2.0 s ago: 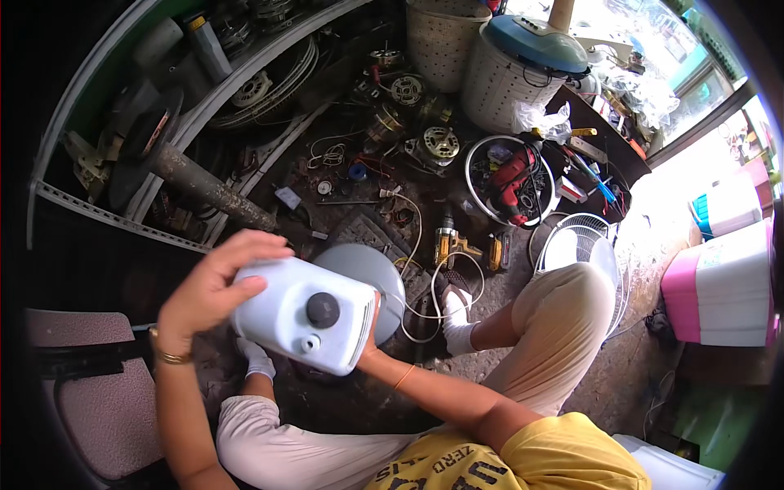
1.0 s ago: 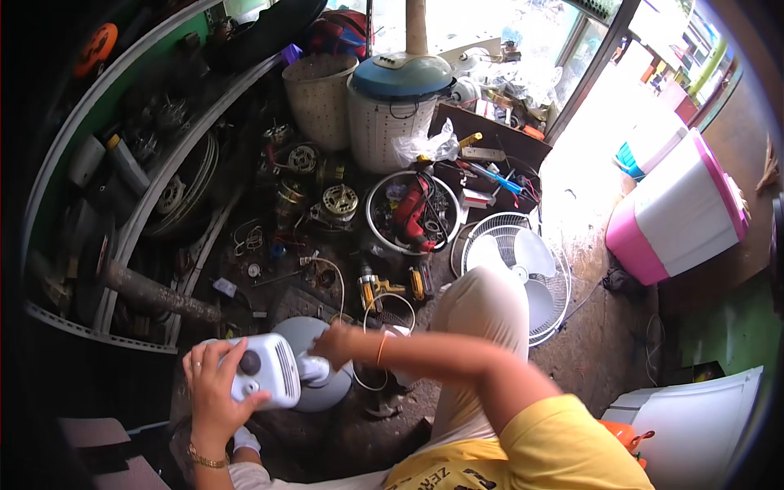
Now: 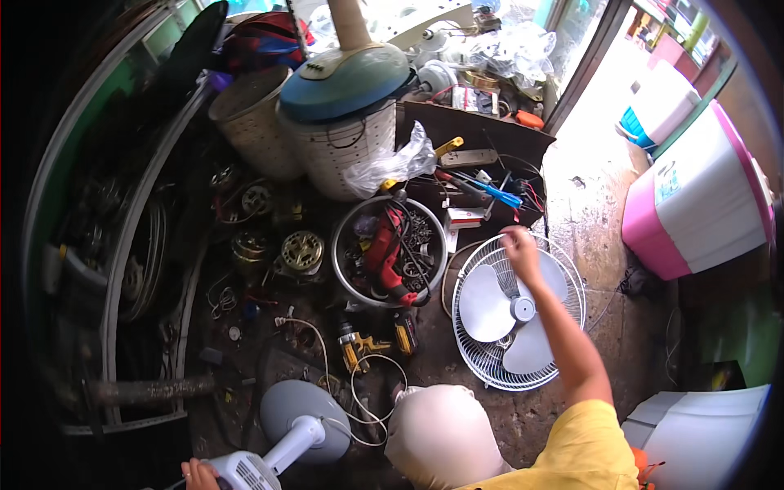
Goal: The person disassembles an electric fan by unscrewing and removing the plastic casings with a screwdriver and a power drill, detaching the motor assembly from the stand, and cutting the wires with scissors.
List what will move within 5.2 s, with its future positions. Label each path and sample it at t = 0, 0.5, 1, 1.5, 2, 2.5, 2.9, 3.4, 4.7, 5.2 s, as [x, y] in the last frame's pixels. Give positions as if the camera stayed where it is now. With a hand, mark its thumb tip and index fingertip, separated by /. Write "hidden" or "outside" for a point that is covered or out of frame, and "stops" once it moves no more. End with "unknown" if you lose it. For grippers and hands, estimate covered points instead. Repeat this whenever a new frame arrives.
white fan stand with round grey base and motor: [289, 446] [305, 426] [302, 424] [302, 427] [296, 434] [294, 436] [295, 438] [291, 443] [290, 435] [295, 440]
white vented rear motor cover: [243, 473] hidden hidden hidden hidden [246, 476] [241, 480] outside [236, 489] [240, 489]
round black oscillation knob: hidden hidden hidden hidden hidden [224, 476] [222, 483] outside hidden hidden
flat screwdriver with chunky blue handle: hidden [499, 158] [501, 154] [505, 159] [539, 163] [469, 261] [283, 453] [265, 459] outside [228, 420]
left hand: outside/[214, 475] [230, 488]/[210, 483] outside/[206, 483] [225, 489]/[213, 487] [227, 483]/[213, 482] [237, 485]/[219, 475] [236, 488]/[218, 479] outside outside [208, 431]/[198, 410]
right hand: [504, 239]/[504, 232] [501, 169]/[503, 165] [503, 155]/[510, 154] [498, 169]/[502, 161] [521, 154]/[522, 153] [475, 289]/[468, 264] [294, 467]/[262, 456] [268, 473]/[251, 463] outside/[219, 479] [198, 386]/[190, 409]

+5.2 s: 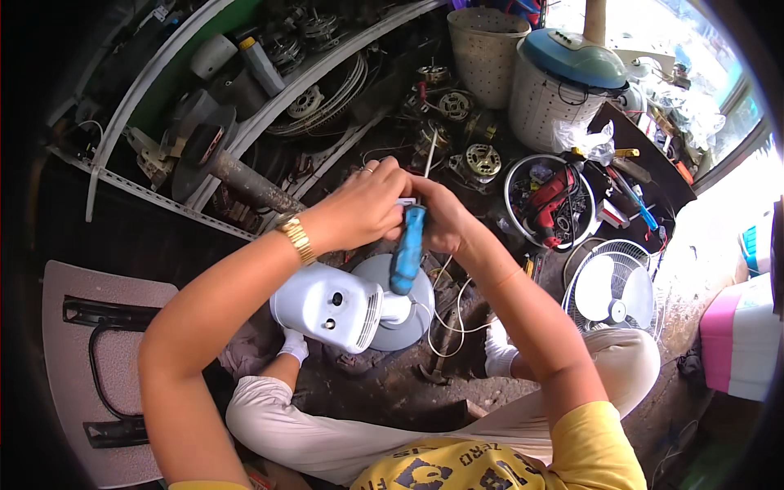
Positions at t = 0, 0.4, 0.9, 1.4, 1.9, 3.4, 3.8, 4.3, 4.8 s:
white fan stand with round grey base and motor: [390, 307] [390, 307] [391, 301] [385, 301] [377, 308] [370, 300] [368, 296] [363, 298] [364, 303]
white vented rear motor cover: [328, 306] [328, 306] [327, 320] [320, 300] [316, 297] [318, 289] stops
flat screwdriver with chunky blue handle: [414, 218] [433, 217] [415, 210] stops
yellow and black cordless drill: [524, 262] [524, 262] [524, 262] [524, 262] [492, 228] [458, 342] [459, 340] [456, 331] [477, 320]
round white front motor plate: [277, 294] [277, 294] [283, 289] [284, 277] [277, 278] stops
left hand: [394, 212]/[399, 190] [285, 270]/[284, 240] [283, 285]/[291, 283] [263, 270]/[290, 275] [266, 265]/[289, 268] [343, 310]/[311, 278] [346, 307]/[313, 277] [347, 310]/[316, 280] [342, 312]/[320, 267]
right hand: [403, 177]/[377, 191] [414, 213]/[415, 213] [420, 198]/[416, 188] [504, 275]/[498, 242] [497, 253]/[515, 224] [449, 367]/[445, 349] [450, 365]/[444, 343] [443, 360]/[437, 341] [470, 348]/[463, 315]

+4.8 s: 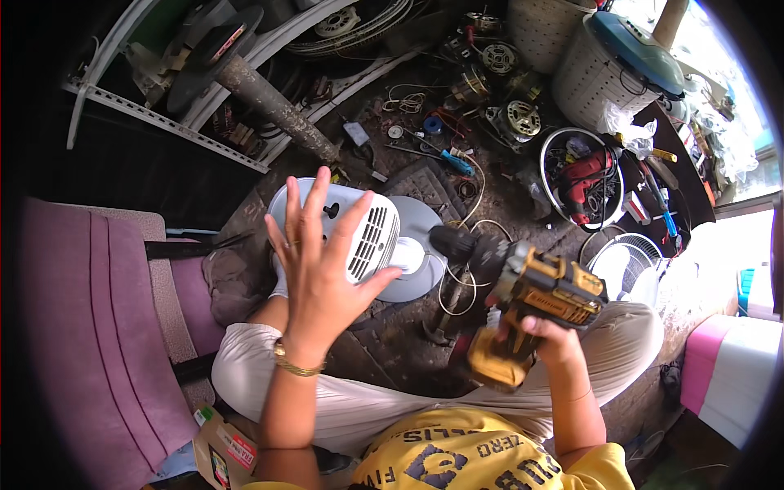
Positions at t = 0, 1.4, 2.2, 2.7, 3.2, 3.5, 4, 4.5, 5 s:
white fan stand with round grey base and motor: [404, 251] [341, 262] [379, 241] [379, 241] [379, 241] [384, 243] [385, 233] [347, 237] [335, 209]
white vented rear motor cover: [349, 230] [353, 226] [369, 134] [366, 102] [651, 274] hidden hidden hidden hidden
yellow and black cordless drill: [534, 292] [508, 221] [508, 221] [508, 221] [508, 221] [508, 221] [508, 221] [508, 221] [518, 230]
round white front motor plate: [284, 206] [290, 202] [292, 212] [292, 212] [292, 212] [296, 210] [302, 211] [285, 211] [274, 217]
left hand: [369, 259]/[355, 196] [265, 201]/[285, 182] [342, 100]/[353, 89] [345, 89]/[347, 82] [269, 194]/[272, 161] [268, 223]/[275, 199] [270, 223]/[264, 224] [251, 220]/[250, 198] [258, 219]/[248, 196]
right hand: [522, 323]/[513, 281] [378, 281]/[401, 179] [425, 119]/[402, 118] [416, 76]/[394, 80] [635, 267]/[636, 237] [495, 213]/[496, 212] [426, 204]/[422, 203] [461, 152]/[462, 136] [513, 251]/[520, 227]

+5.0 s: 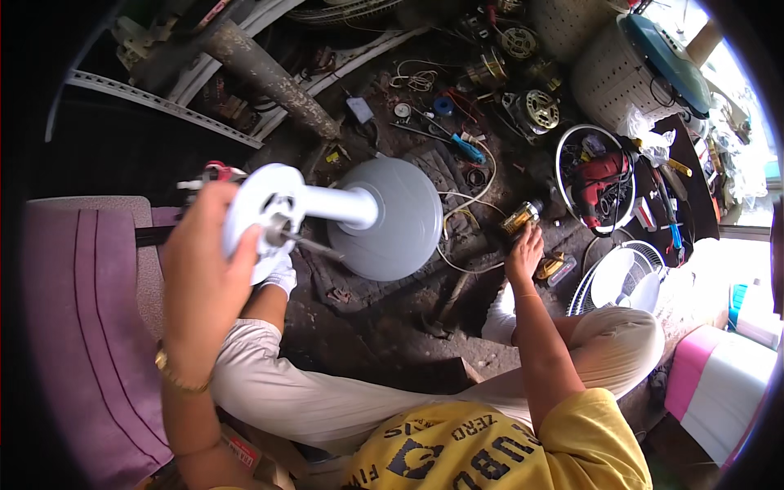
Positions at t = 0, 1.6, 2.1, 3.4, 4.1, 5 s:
white fan stand with round grey base and motor: [337, 206] [372, 213] [363, 205] [302, 248] [308, 247] [309, 238]
yellow and black cordless drill: [530, 233] [448, 225] [426, 218] [207, 368] [224, 396] [247, 318]
round white front motor plate: [267, 222] [333, 223] [294, 201] [261, 207] [269, 205] [266, 201]
left hand: [247, 232]/[233, 205] [332, 244]/[317, 196] [251, 197]/[274, 167] [264, 234]/[207, 190] [266, 242]/[251, 229] [271, 234]/[252, 233]
right hand: [519, 248]/[528, 224] [441, 222]/[429, 215] [436, 218]/[427, 214] [339, 343]/[354, 285] [350, 349]/[353, 309] [388, 301]/[392, 256]

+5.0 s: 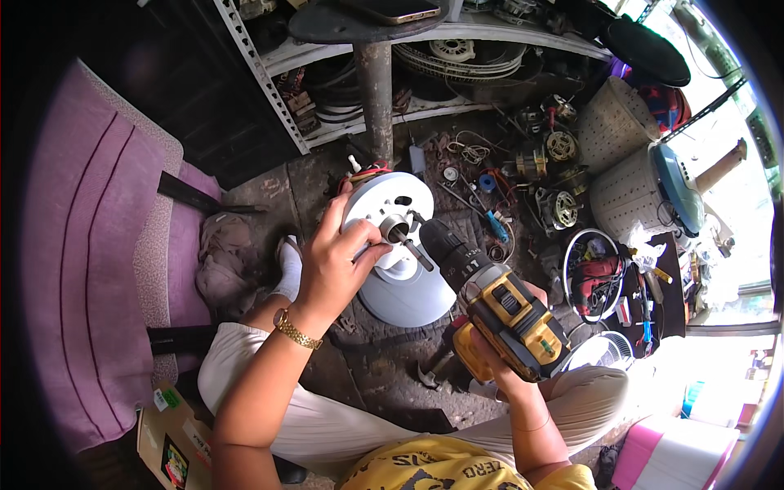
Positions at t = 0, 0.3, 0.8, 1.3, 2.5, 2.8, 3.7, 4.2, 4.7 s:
white fan stand with round grey base and motor: [399, 263] [400, 263] [397, 260] [406, 260] [393, 255] [393, 255] [386, 264] [400, 204] [399, 207]
yellow and black cordless drill: [502, 314] [502, 313] [520, 268] [534, 280] [640, 312] [627, 304] [643, 320] [661, 315] [626, 332]
round white front motor plate: [390, 216] [390, 215] [382, 209] [379, 218] [461, 222] [456, 168] stops
left hand: [384, 247]/[373, 239] [385, 246]/[372, 239] [377, 241]/[365, 232] [373, 243]/[357, 201] [460, 219]/[443, 213] [474, 229]/[456, 221] [414, 250]/[382, 224] [428, 225]/[433, 186] [421, 243]/[416, 236]
right hand: [469, 336]/[492, 300] [465, 332]/[493, 295] [487, 296]/[494, 263] [508, 310]/[521, 272] [629, 319]/[632, 303] [617, 315]/[619, 302] [632, 326]/[636, 313] [648, 314]/[652, 300] [610, 328]/[616, 309]

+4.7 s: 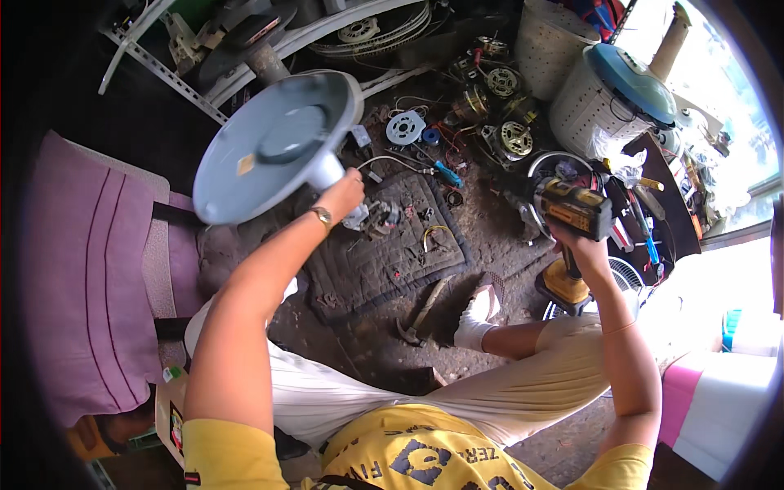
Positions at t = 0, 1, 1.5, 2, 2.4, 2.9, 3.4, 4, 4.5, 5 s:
white fan stand with round grey base and motor: [325, 174] [394, 151] [387, 148] [385, 181] [320, 197] [323, 196] [330, 193] [333, 195] [357, 174] [370, 151]
yellow and black cordless drill: [571, 224] [428, 189] [453, 171] [446, 190] [477, 229] [469, 234] stops
long screwdriver with blue handle: [648, 243] [648, 243] [648, 243] [648, 243] [648, 243] [648, 243] [648, 243] [645, 238] [655, 82] [316, 125]
left hand: [349, 198]/[346, 194] [367, 218]/[368, 198] [389, 177]/[375, 185] [381, 212]/[368, 199] [345, 210]/[334, 198] [320, 200]/[313, 194] [326, 188]/[317, 186] [323, 188]/[312, 180] [368, 158]/[362, 155] [379, 160]/[361, 138]
right hand: [549, 225]/[553, 203] [407, 204]/[406, 190] [431, 183]/[427, 171] [422, 188]/[423, 183] [463, 237]/[444, 209] [469, 234]/[451, 215] [491, 244]/[483, 231] [648, 255]/[653, 250] [675, 16]/[662, 22] [285, 85]/[292, 62]

